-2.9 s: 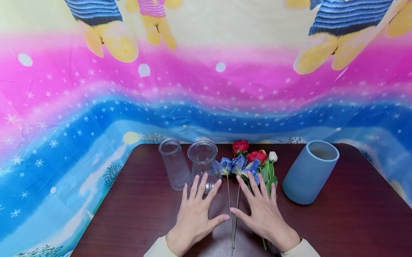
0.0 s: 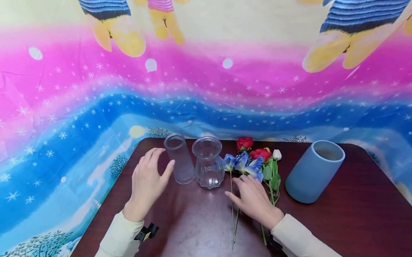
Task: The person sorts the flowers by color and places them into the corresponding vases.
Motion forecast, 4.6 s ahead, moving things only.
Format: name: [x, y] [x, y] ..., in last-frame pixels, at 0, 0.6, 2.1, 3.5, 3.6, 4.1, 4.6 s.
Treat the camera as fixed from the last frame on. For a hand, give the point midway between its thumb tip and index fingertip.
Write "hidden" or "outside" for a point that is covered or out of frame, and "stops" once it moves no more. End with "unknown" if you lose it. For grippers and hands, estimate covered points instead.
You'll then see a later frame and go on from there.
blue iris flower: [230, 166] [230, 166] [229, 165] [229, 147] [230, 144] [239, 130] [244, 122]
left hand: [170, 156] [166, 142] stops
right hand: [231, 188] [232, 190] [233, 189] [236, 174] [236, 171] [238, 161] [239, 154]

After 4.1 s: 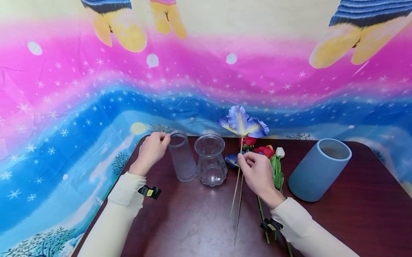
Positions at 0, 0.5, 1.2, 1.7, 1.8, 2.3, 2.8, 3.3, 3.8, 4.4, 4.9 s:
blue iris flower: [242, 128] [248, 120] [270, 105] [277, 93] [276, 91] [272, 83] [267, 80] [259, 75] [238, 72] [213, 72] [215, 71]
right hand: [241, 159] [243, 153] [247, 134] [246, 122] [245, 119] [240, 112] [235, 108] [227, 104] [213, 101] [200, 104] [200, 103]

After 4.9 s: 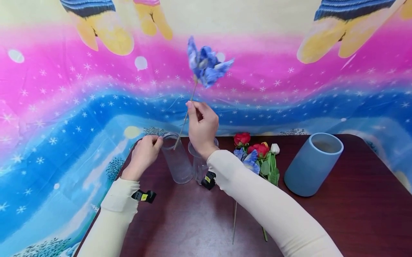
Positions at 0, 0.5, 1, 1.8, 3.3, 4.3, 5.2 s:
blue iris flower: [203, 71] [191, 78] [180, 96] [172, 105] [165, 125] stops
right hand: [189, 103] [183, 109] [175, 125] [169, 132] [171, 143] [188, 142] [217, 154]

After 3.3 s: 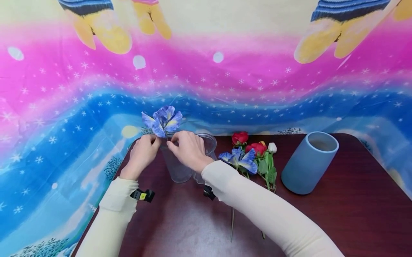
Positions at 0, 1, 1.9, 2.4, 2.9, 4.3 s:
right hand: [169, 142] [186, 141] [215, 152] [231, 163] [239, 178] [239, 194]

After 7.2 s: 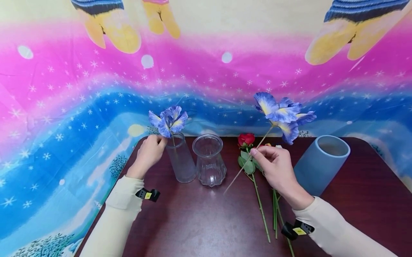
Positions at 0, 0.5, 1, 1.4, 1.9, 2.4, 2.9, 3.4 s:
blue iris flower: [281, 118] [295, 108] [301, 103] [295, 99] [277, 96] [253, 94] [235, 91] [209, 95]
right hand: [254, 153] [257, 145] [254, 136] [247, 131] [231, 126] [212, 122] [201, 120] [191, 124]

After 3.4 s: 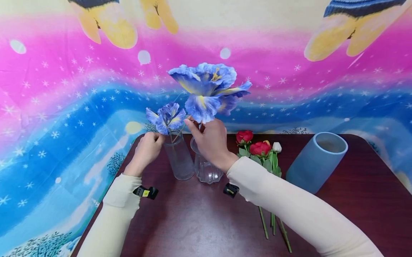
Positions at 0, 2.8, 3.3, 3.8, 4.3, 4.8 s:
blue iris flower: [207, 91] [164, 131] [166, 133] [170, 131] [174, 129] [174, 129]
right hand: [188, 122] [177, 148] [180, 149] [184, 150] [192, 150] [197, 145]

